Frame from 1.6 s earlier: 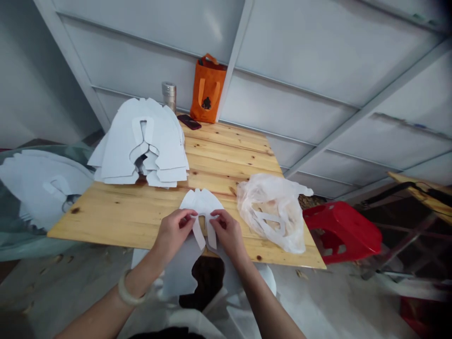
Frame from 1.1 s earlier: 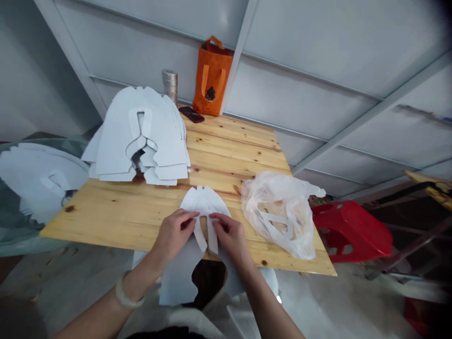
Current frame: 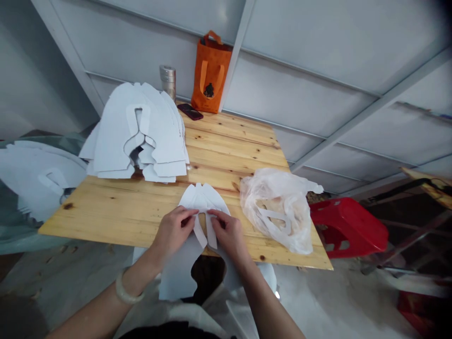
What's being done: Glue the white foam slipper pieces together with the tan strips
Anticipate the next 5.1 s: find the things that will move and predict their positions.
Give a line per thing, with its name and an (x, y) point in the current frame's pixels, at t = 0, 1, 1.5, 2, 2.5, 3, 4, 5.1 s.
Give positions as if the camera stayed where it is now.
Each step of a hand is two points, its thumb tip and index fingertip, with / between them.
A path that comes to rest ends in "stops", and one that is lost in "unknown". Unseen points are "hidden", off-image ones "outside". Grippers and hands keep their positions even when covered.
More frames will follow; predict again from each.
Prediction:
white foam slipper upper: (200, 233) (200, 233) (200, 233) (178, 234) (181, 235) (179, 234) (199, 233) (217, 235)
white U-shaped reinforcement strip: (203, 215) (203, 215) (202, 221) (200, 223) (202, 222) (204, 221) (203, 225) (204, 232)
left hand: (193, 216)/(200, 213) (191, 216)/(202, 212) (207, 213)/(209, 220) (206, 215)/(208, 220) (206, 214)/(208, 219) (205, 213)/(209, 222) (201, 213)/(211, 231) (205, 223)/(211, 242)
right hand: (214, 218)/(205, 212) (214, 219)/(205, 212) (213, 218)/(212, 218) (215, 245)/(206, 234) (219, 236)/(215, 239) (220, 235)/(208, 234) (218, 268)/(204, 256) (216, 279)/(203, 268)

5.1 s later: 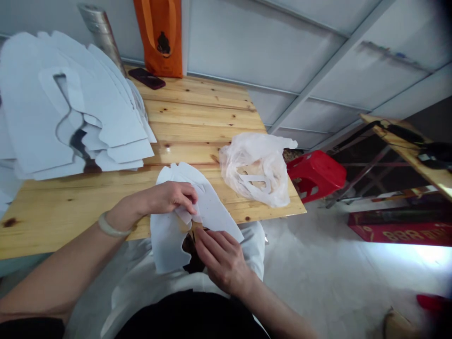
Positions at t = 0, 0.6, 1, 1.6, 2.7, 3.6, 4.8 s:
white U-shaped reinforcement strip: (188, 211) (187, 213) (186, 211) (182, 194) stops
tan backing strip: (197, 229) (197, 233) (191, 244) hidden hidden (190, 241) (193, 232)
left hand: (187, 203)/(197, 218) (187, 202)/(201, 220) (182, 202)/(200, 220) (174, 211)/(176, 207) (173, 211)/(175, 211) (174, 214)/(182, 211) (177, 223)/(183, 218)
right hand: (205, 250)/(192, 244) (195, 255)/(187, 249) (192, 272)/(183, 266) (185, 231)/(184, 223) (196, 198)/(186, 201) (193, 267)/(189, 274) (197, 238)/(192, 234)

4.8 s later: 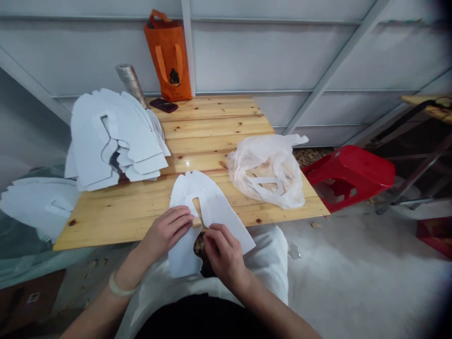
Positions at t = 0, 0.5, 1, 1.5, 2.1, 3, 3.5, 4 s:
tan backing strip: (202, 232) (196, 227) (200, 233) (201, 237) (201, 242) hidden hidden hidden
right hand: (205, 237)/(201, 233) (202, 234)/(201, 219) (212, 241)/(199, 242) (212, 249)/(201, 250) (212, 253)/(204, 260) unknown

